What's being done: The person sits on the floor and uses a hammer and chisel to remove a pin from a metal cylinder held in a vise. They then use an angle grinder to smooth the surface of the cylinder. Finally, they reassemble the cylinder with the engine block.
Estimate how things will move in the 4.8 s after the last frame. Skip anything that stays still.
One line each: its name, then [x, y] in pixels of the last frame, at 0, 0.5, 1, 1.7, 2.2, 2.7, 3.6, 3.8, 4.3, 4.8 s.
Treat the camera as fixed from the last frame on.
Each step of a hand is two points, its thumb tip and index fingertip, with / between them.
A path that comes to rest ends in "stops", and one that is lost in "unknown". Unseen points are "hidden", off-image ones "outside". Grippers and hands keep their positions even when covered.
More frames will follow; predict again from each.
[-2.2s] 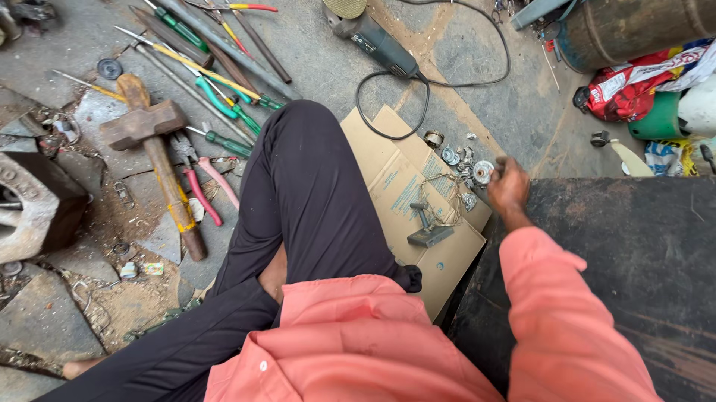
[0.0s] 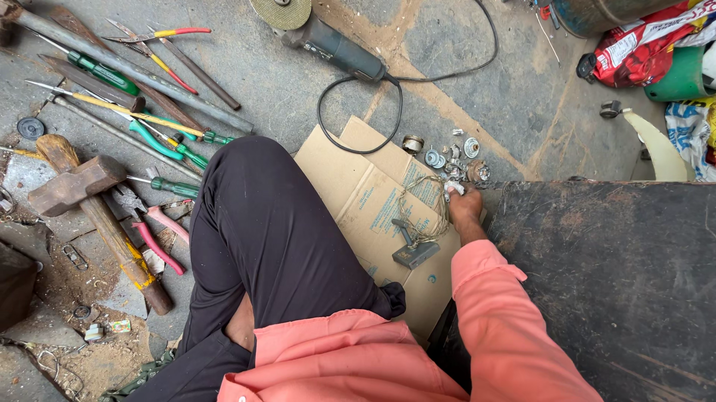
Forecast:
tangled wire bundle: [425, 207] [425, 207] [422, 201] [431, 232] [412, 232] [412, 232] [412, 232] [412, 232] [412, 232] hidden
small white metal part: [454, 188] [465, 177] [462, 172] [462, 172] hidden hidden hidden hidden hidden hidden
blue-grey round metal cap: [434, 159] [434, 159] [434, 159] [434, 159] [437, 169] [460, 185] [429, 158] hidden hidden hidden
brass-coloured metal ring part: [413, 144] [413, 144] [413, 144] [413, 144] [413, 144] [413, 144] [456, 149] hidden hidden hidden
right hand: [449, 190]/[461, 184] [462, 179]/[473, 172] [445, 189]/[456, 179] [455, 230]/[461, 226] [437, 175]/[432, 168] [457, 181]/[458, 174] [447, 150]/[469, 149] [428, 134]/[445, 128] [367, 64]/[377, 55] [33, 5]/outside

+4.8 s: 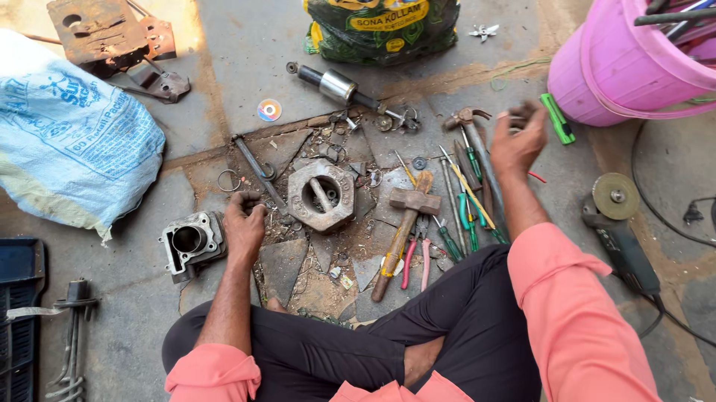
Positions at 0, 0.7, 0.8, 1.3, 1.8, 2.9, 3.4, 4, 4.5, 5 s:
left hand: [261, 206]/[259, 198] [148, 200]/[141, 197] [150, 205]/[143, 200] [167, 199]/[161, 202] [147, 225]/[116, 210] [243, 169]/[233, 174] [253, 184]/[235, 183] [281, 194]/[277, 192] stops
right hand: [508, 113]/[527, 103] [439, 177]/[451, 165] [440, 176]/[452, 164] [439, 172]/[452, 159] [442, 175]/[455, 164] [443, 168]/[457, 154] [444, 162]/[459, 148] [401, 139]/[416, 117] [384, 224]/[389, 187] [398, 210]/[398, 188]

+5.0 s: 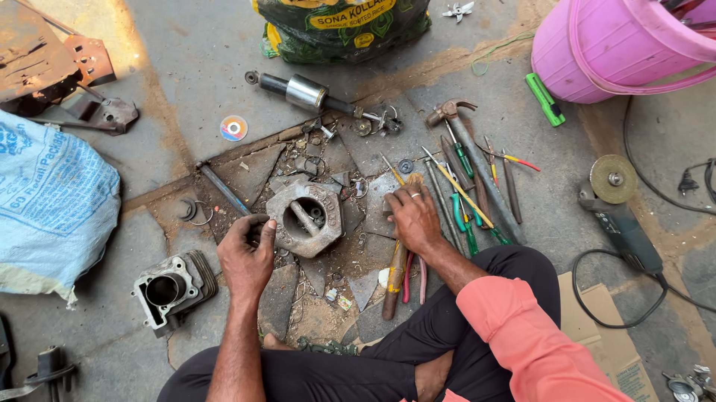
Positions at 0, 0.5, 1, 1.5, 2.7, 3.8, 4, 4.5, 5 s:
wooden-handled sledgehammer: [402, 232] [438, 198] [435, 201] [426, 189] stops
left hand: [271, 224]/[265, 220] [274, 219]/[267, 216] [274, 220]/[268, 217] [261, 243]/[260, 234] unknown
right hand: [393, 216]/[389, 194] [422, 186]/[413, 163] [427, 193]/[409, 166] [417, 246]/[409, 216] [602, 273]/[617, 255] [632, 282]/[641, 275] [634, 293]/[641, 284] [621, 268]/[627, 259] [596, 245]/[601, 237]

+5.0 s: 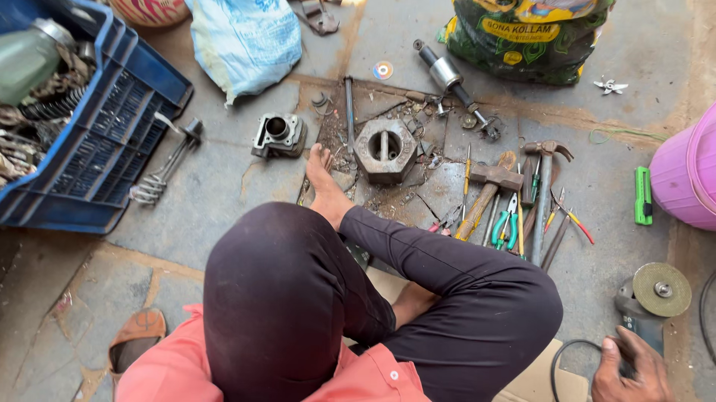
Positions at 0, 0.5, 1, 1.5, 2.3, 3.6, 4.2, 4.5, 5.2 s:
wooden-handled sledgehammer: [487, 195] [487, 195] [487, 195] [487, 195] [487, 195] [487, 195] [487, 195] [487, 195] [507, 206]
black and silver shock absorber: [451, 83] [451, 83] [451, 83] [451, 83] [451, 83] [451, 83] [423, 118] [402, 117] [366, 131]
left hand: [252, 318]/[248, 312] [248, 331]/[242, 323] [239, 300]/[232, 289] [231, 274]/[227, 265] [252, 97]/[254, 84] [351, 132]/[354, 125] [416, 107]/[400, 109] [421, 107]/[410, 108] [370, 102]/[359, 101]
right hand: [612, 346]/[623, 343] [611, 315]/[619, 309] [618, 315]/[625, 309] [626, 325]/[636, 317] [527, 236]/[529, 214] [484, 148]/[488, 140] [404, 171]/[403, 157] [403, 181]/[401, 165] [479, 224]/[498, 233]

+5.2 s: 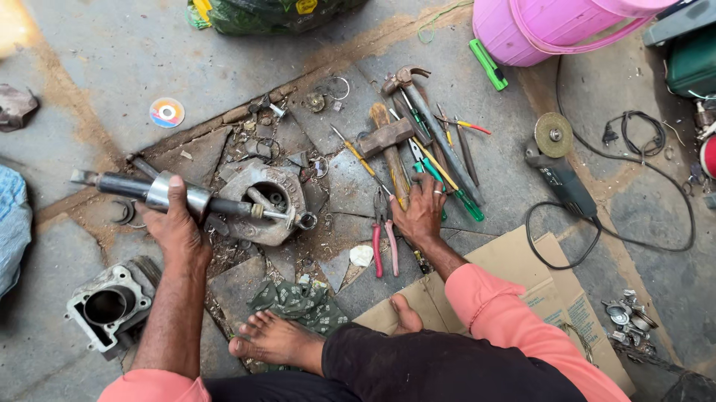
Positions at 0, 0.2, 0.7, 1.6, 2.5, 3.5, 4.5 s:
wooden-handled sledgehammer: [394, 160] [393, 152] [379, 122] [370, 119] stops
black and silver shock absorber: [192, 200] [190, 196] [193, 203] [178, 217] [207, 206] [182, 211] [348, 250]
angle grinder: [562, 174] [562, 174] [562, 174] [560, 164] [547, 163] [367, 226] [375, 152]
left hand: [175, 179]/[151, 181] [176, 179]/[151, 181] [173, 184]/[147, 186] [166, 197]/[150, 198] [179, 205]/[144, 202] [99, 216]/[113, 202] [373, 274]/[333, 241]
right hand: [391, 197]/[409, 190] [396, 194]/[410, 187] [388, 156]/[402, 142] [467, 200]/[490, 177] [248, 353]/[240, 332] [359, 255]/[352, 226] [427, 135]/[347, 135]

